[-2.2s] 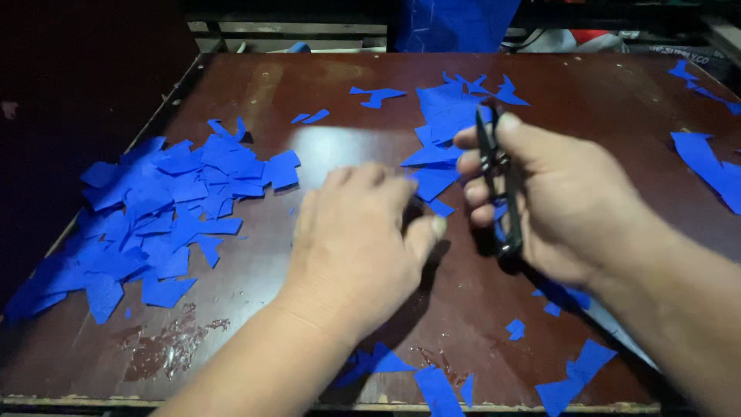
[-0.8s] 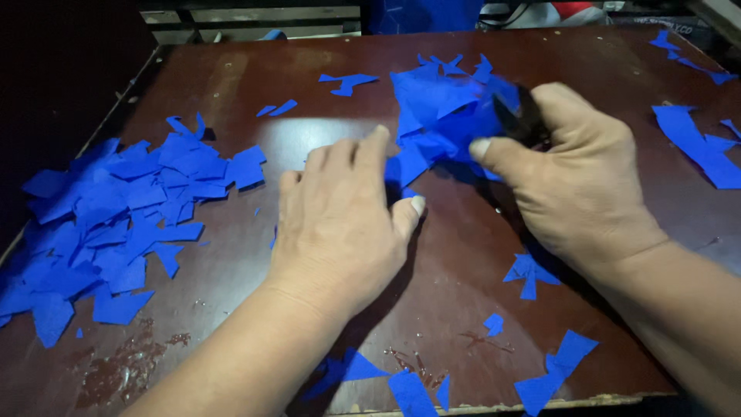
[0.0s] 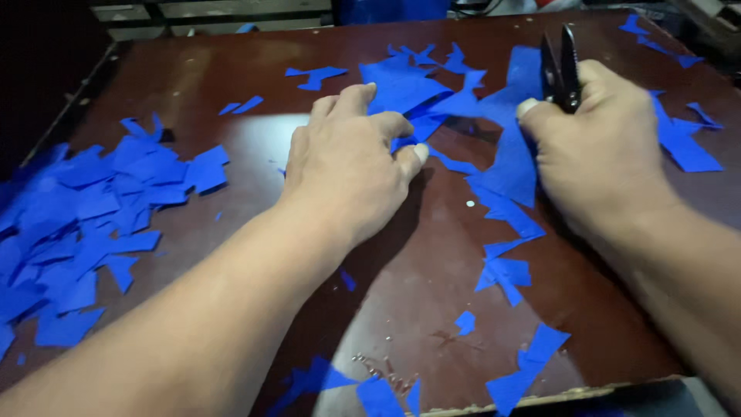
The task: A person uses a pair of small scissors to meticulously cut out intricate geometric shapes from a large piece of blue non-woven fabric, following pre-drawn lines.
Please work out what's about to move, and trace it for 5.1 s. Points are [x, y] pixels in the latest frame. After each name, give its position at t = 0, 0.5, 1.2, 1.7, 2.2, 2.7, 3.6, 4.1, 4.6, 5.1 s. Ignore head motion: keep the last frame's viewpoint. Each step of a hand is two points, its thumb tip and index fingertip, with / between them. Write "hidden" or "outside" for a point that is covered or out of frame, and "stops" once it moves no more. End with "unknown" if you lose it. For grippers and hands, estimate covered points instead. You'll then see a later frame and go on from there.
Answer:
small black scissors: [563, 87] [534, 138] [504, 135] [492, 151] [521, 126] [556, 113] [438, 171] [451, 112] [464, 84] [465, 144]
blue fabric piece with drawn lines: [405, 95] [452, 100] [452, 96] [458, 95] [393, 88] [374, 104] [375, 173] [361, 121] [387, 128] [363, 92]
left hand: [420, 148]/[411, 145] [403, 130]/[416, 94] [420, 138]/[390, 154] [416, 173]/[416, 138] [356, 159]/[372, 134] [344, 144]/[361, 121] [352, 72]/[358, 121] [302, 75]/[307, 53] [320, 56]/[350, 108] [364, 129]/[341, 131]
right hand: [531, 104]/[544, 114] [526, 116]/[487, 100] [502, 137]/[507, 65] [506, 104]/[491, 38] [516, 123]/[500, 99] [534, 92]/[515, 70] [465, 166]/[378, 157] [421, 110]/[417, 127] [425, 114]/[421, 107] [455, 113]/[449, 155]

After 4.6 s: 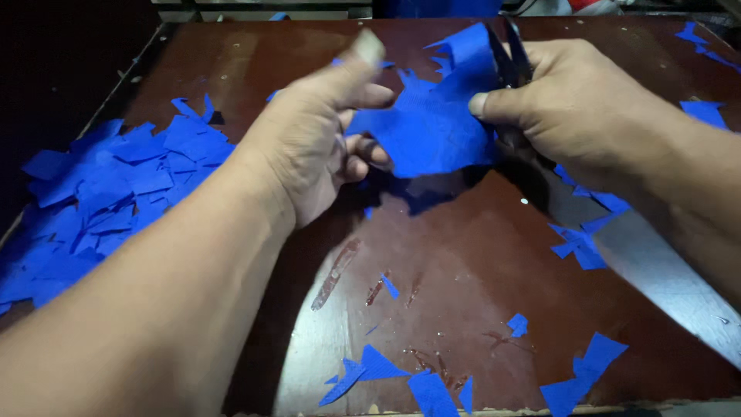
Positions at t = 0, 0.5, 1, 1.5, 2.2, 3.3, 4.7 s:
small black scissors: [513, 79] [509, 141] [477, 154] [476, 149] [475, 138] [468, 149] [455, 125]
blue fabric piece with drawn lines: [438, 122] [412, 82] [436, 90] [441, 86] [428, 75] [429, 79] [442, 77]
left hand: [373, 44]/[390, 99] [402, 122]/[380, 122] [422, 126]/[418, 126] [424, 118]/[403, 119] [419, 106]/[393, 103] [418, 97]/[409, 101] [434, 107]/[432, 116]
right hand: [468, 108]/[465, 101] [500, 108]/[491, 152] [466, 128]/[482, 184] [464, 129]/[458, 168] [470, 121]/[455, 156] [458, 117]/[459, 162] [450, 100]/[452, 136]

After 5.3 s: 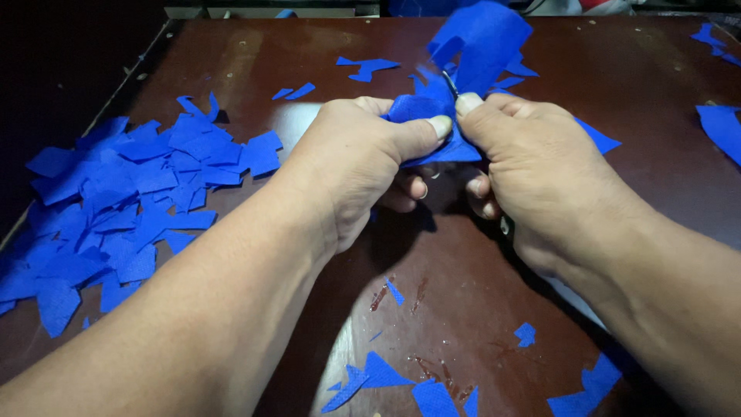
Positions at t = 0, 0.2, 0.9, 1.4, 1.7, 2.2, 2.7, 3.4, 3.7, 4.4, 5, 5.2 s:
small black scissors: [457, 104] [476, 137] [469, 160] [464, 148] [463, 147] [462, 145] [464, 129] [463, 123] [465, 119] [469, 113] [475, 105] [476, 107]
blue fabric piece with drawn lines: [454, 87] [449, 84] [412, 84] [418, 86] [418, 85] [425, 82] [429, 84] [432, 86] [435, 92] [440, 91] [446, 98] [446, 99]
left hand: [448, 125]/[434, 138] [446, 121]/[442, 132] [415, 104]/[410, 98] [424, 112]/[409, 110] [425, 112]/[409, 110] [426, 104]/[416, 109] [434, 101]/[425, 109] [433, 82]/[431, 105] [438, 96]/[442, 102] [446, 104]/[434, 112] [449, 116]/[437, 127] [451, 120]/[445, 128]
right hand: [459, 93]/[470, 128] [468, 97]/[478, 128] [461, 128]/[443, 169] [460, 118]/[461, 180] [460, 120]/[450, 164] [459, 123]/[465, 171] [467, 115]/[465, 175] [467, 116]/[477, 158] [469, 115]/[477, 154] [472, 107]/[470, 147] [478, 104]/[485, 144] [475, 106]/[487, 144]

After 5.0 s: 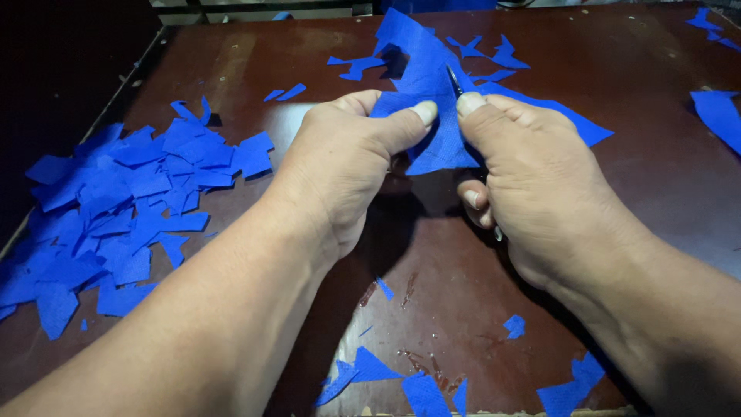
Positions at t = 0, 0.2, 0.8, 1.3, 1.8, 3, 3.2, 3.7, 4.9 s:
small black scissors: [460, 98] [461, 100] [458, 151] [449, 146] [446, 143] [445, 128] [443, 121] [447, 134] [449, 118]
blue fabric piece with drawn lines: [431, 93] [431, 93] [407, 82] [416, 83] [416, 82] [420, 85] [419, 83] [417, 81] [423, 86]
left hand: [435, 110]/[423, 122] [437, 114]/[430, 122] [383, 89]/[376, 102] [401, 105]/[392, 113] [404, 100]/[394, 110] [421, 111]/[406, 125] [424, 114]/[406, 125] [415, 104]/[394, 120] [431, 116]/[410, 134]
right hand: [464, 97]/[471, 137] [461, 100]/[473, 137] [454, 112]/[426, 147] [443, 121]/[425, 153] [443, 120]/[426, 152] [446, 117]/[452, 163] [443, 113]/[455, 153] [447, 113]/[448, 172] [451, 110]/[454, 155]

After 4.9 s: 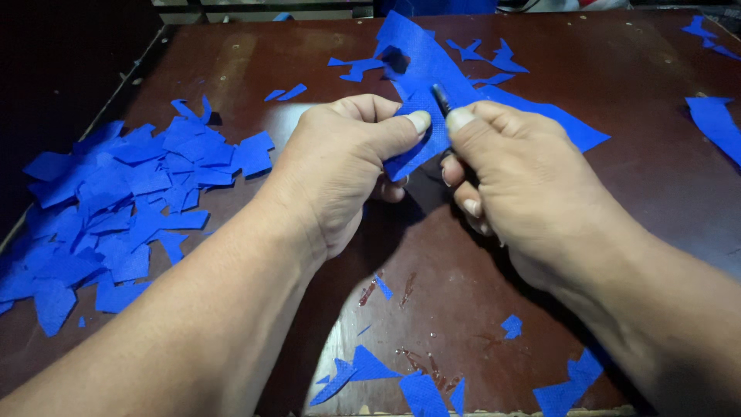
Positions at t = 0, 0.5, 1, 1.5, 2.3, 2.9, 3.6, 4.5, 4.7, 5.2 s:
small black scissors: [448, 119] [496, 123] [483, 144] [440, 144] [436, 136] [435, 126] [466, 167] [431, 145] stops
blue fabric piece with drawn lines: [423, 87] [431, 93] [408, 79] [402, 78] [405, 78] [407, 80] [403, 83] [422, 86] stops
left hand: [430, 117]/[410, 135] [438, 143]/[422, 134] [396, 98]/[372, 115] [374, 89]/[345, 116] [395, 96]/[364, 121] [407, 99]/[370, 124] [386, 109]/[382, 106] [398, 97]/[393, 110] stops
right hand: [451, 112]/[453, 156] [457, 115]/[464, 119] [475, 85]/[433, 137] [436, 130]/[411, 162] [433, 132]/[423, 157] [438, 132]/[423, 155] [451, 122]/[419, 164] [431, 136]/[413, 173] [434, 135]/[417, 172] [430, 145]/[418, 174]

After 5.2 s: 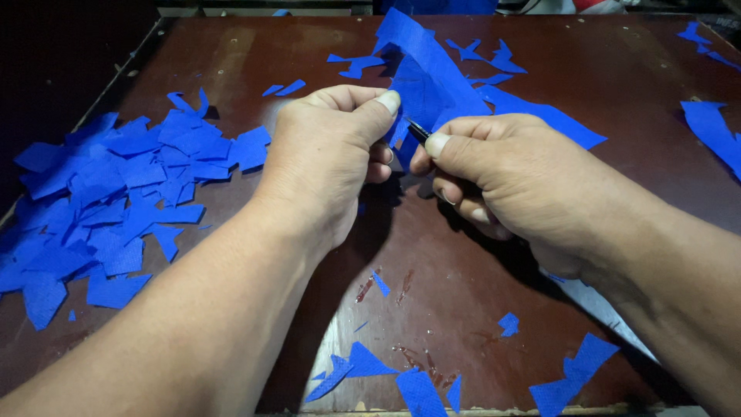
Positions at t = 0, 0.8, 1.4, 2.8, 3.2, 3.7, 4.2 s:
small black scissors: [427, 144] [438, 134] [464, 161] [457, 152] stops
left hand: [397, 95]/[396, 107] [398, 97]/[378, 96] [398, 110]/[386, 85] [408, 95]/[384, 101] [419, 103]/[393, 105] [425, 102]/[403, 103] [427, 98]/[403, 106]
right hand: [429, 142]/[416, 172] [440, 139]/[443, 167] [453, 118]/[436, 154] [450, 132]/[449, 170] [443, 127]/[444, 154] [446, 124]/[449, 145] [446, 121]/[446, 146]

